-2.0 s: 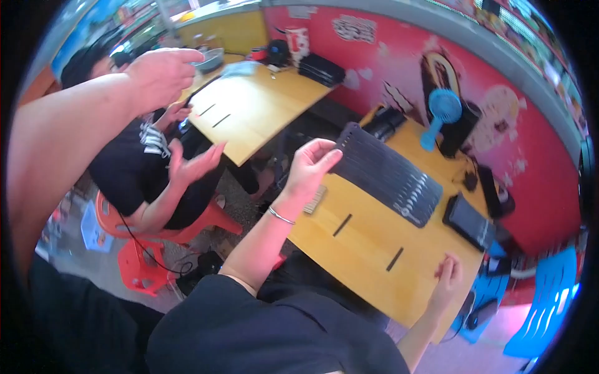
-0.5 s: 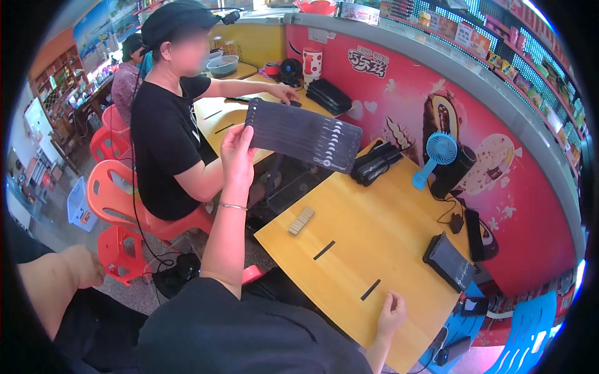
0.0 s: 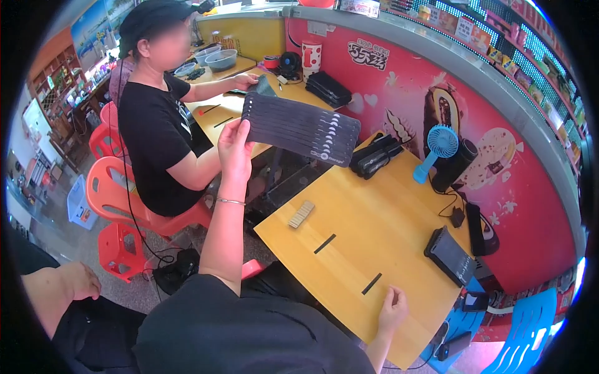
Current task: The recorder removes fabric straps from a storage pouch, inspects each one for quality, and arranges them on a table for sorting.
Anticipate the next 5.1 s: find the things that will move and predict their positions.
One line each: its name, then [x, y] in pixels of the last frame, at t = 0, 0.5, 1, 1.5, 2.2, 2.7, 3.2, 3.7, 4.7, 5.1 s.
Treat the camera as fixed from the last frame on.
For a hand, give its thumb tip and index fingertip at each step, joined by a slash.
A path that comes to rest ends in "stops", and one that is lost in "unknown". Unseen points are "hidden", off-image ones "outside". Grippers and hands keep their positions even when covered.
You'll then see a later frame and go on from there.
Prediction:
flat sheet of black fabric straps: [300, 128] [300, 130] [345, 191] [398, 285] [416, 307] [421, 263] [463, 249] [456, 251] [453, 254] [449, 255]
left hand: [248, 120]/[246, 118] [246, 121]/[245, 119] [314, 168]/[314, 165] [379, 259]/[384, 250] [398, 275]/[418, 266] [396, 238]/[399, 236] [459, 231]/[459, 223] [450, 232]/[451, 215] [448, 234]/[455, 217] [447, 251]/[456, 237]
right hand: [395, 288]/[394, 287] [393, 289]/[392, 288] [397, 287]/[403, 277] [427, 315]/[444, 304] [450, 328]/[454, 318] [462, 280]/[463, 280] [489, 270]/[488, 269] [480, 269]/[482, 269] [477, 269]/[486, 264] [456, 258]/[466, 247]

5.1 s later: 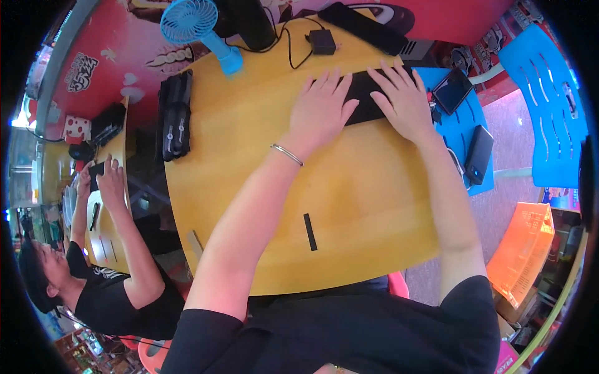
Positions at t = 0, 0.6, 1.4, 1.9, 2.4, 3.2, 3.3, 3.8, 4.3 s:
bundle of black and grey straps: [174, 115] [174, 115] [177, 117] [212, 185] [185, 195] [200, 260] [201, 260] [212, 250] [213, 232]
thin black tie strap: hidden hidden hidden [210, 183] [181, 194] [197, 265] [198, 265] [213, 258] hidden
left hand: [356, 101]/[349, 74] [280, 122]/[267, 96] [184, 130]/[169, 136] [217, 215]/[195, 205] [191, 232]/[191, 185] [190, 300]/[219, 245] [191, 299]/[220, 245] [217, 301]/[215, 235] [231, 257]/[177, 248]
right hand: [377, 93]/[375, 68] [399, 77]/[398, 58] [348, 203]/[348, 199] [243, 184]/[236, 171] [263, 203]/[258, 194] [221, 271]/[217, 264] [221, 270]/[219, 263] [246, 261]/[248, 256] [250, 270]/[262, 200]

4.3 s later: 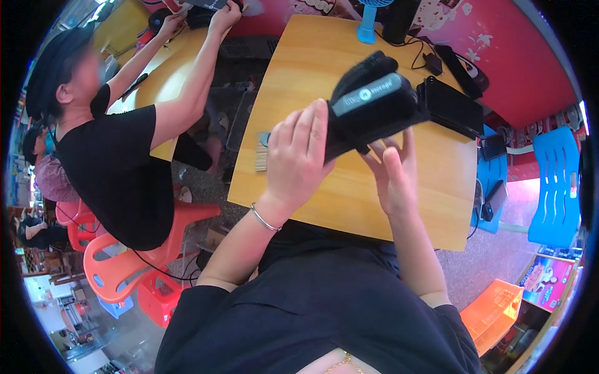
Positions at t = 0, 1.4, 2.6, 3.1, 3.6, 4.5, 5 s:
bundle of black and grey straps: [351, 112] [357, 114] [352, 126] [345, 143] [337, 147] [373, 146] [374, 145]
thin black tie strap: hidden [346, 125] [345, 133] [346, 143] [332, 134] [373, 136] [377, 136]
left hand: [331, 150]/[323, 99] [340, 162]/[318, 100] [326, 144]/[332, 115] [334, 145]/[330, 131] [325, 141]/[328, 129] [363, 135]/[367, 116] [368, 138]/[368, 127]
right hand: [392, 143]/[400, 113] [370, 151]/[377, 133] [354, 154]/[360, 147] [362, 152]/[369, 145] [345, 137]/[342, 127] [387, 138]/[387, 130] [391, 136]/[392, 131]

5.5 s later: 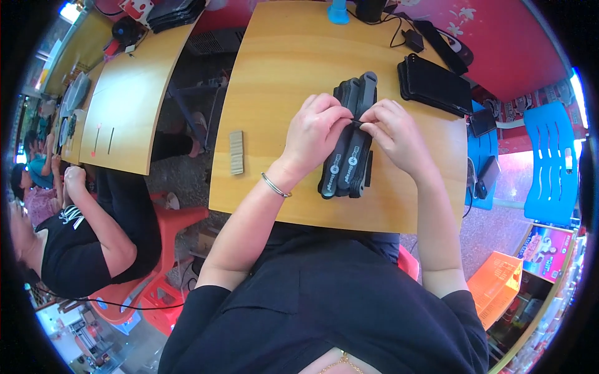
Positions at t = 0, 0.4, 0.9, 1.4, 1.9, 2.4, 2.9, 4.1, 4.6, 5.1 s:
bundle of black and grey straps: [351, 137] [346, 136] [354, 135] [357, 136] [352, 140] [357, 142] [353, 142] [358, 143] [356, 142] [329, 133]
thin black tie strap: [356, 122] [354, 122] [357, 124] [358, 123] [354, 125] [358, 125] [358, 128] [352, 127] [347, 125] [378, 118]
left hand: [348, 119]/[349, 114] [345, 117]/[344, 115] [345, 130]/[348, 114] [343, 124]/[344, 104] [341, 124]/[346, 102] [347, 128]/[355, 106] [312, 112]/[310, 103] [345, 132]/[344, 129] [342, 130]/[341, 127] [310, 140]/[309, 133]
right hand: [370, 124]/[373, 120] [370, 130]/[370, 122] [374, 125]/[375, 119] [380, 124]/[378, 118] [374, 130]/[372, 119] [381, 128]/[380, 121] [381, 127]/[382, 119] [371, 125]/[376, 125] [357, 127]/[360, 124] [429, 102]/[424, 103]

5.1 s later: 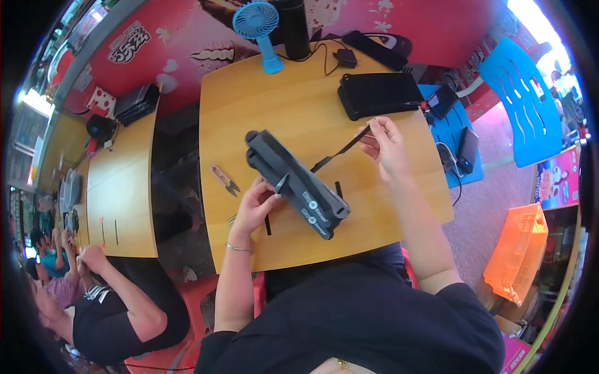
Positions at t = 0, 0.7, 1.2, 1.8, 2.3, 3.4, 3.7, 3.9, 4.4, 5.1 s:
bundle of black and grey straps: [296, 184] [300, 151] [302, 155] [292, 141] [286, 175] stops
thin black tie strap: [335, 154] [323, 89] [275, 89] [255, 60] hidden hidden hidden hidden hidden hidden
pink thread snips: [225, 180] [225, 180] [225, 180] [225, 180] [225, 180] [225, 180] [225, 180] [221, 184] [161, 148] [124, 182]
left hand: [285, 194]/[283, 187] [296, 169]/[266, 146] [316, 162]/[267, 130] [295, 145]/[272, 121] [246, 142]/[188, 112] [188, 178]/[191, 177] [192, 162]/[188, 148] [213, 181]/[222, 167] [167, 156]/[161, 155] [177, 168]/[175, 165]
right hand: [375, 120]/[372, 122] [371, 38]/[362, 39] outside unknown

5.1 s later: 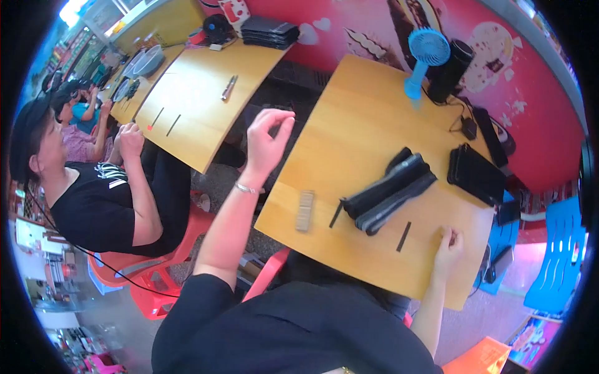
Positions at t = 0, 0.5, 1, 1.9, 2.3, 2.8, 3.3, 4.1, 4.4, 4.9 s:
bundle of black and grey straps: [390, 192] [390, 192] [390, 192] [400, 196] [400, 205] [391, 186] [387, 191] [391, 206] [386, 231] [357, 215]
slim stack of dark grey straps: hidden hidden hidden [414, 201] [413, 212] [421, 194] [404, 200] [418, 229] [410, 256] [418, 239]
left hand: [295, 118]/[294, 114] outside [377, 234]/[374, 206] [391, 221]/[394, 176] [395, 237]/[391, 176] [400, 222]/[374, 148] [390, 216]/[421, 162] [394, 222]/[406, 195] [390, 241]/[403, 218] [346, 198]/[347, 175]
right hand: [451, 228]/[450, 227] [444, 226]/[445, 225] [443, 228]/[443, 226] [420, 210]/[445, 179] [429, 205]/[459, 165] [418, 207]/[434, 175] [405, 211]/[410, 184] [408, 226]/[423, 221] [400, 244]/[414, 248] [425, 248]/[448, 241]

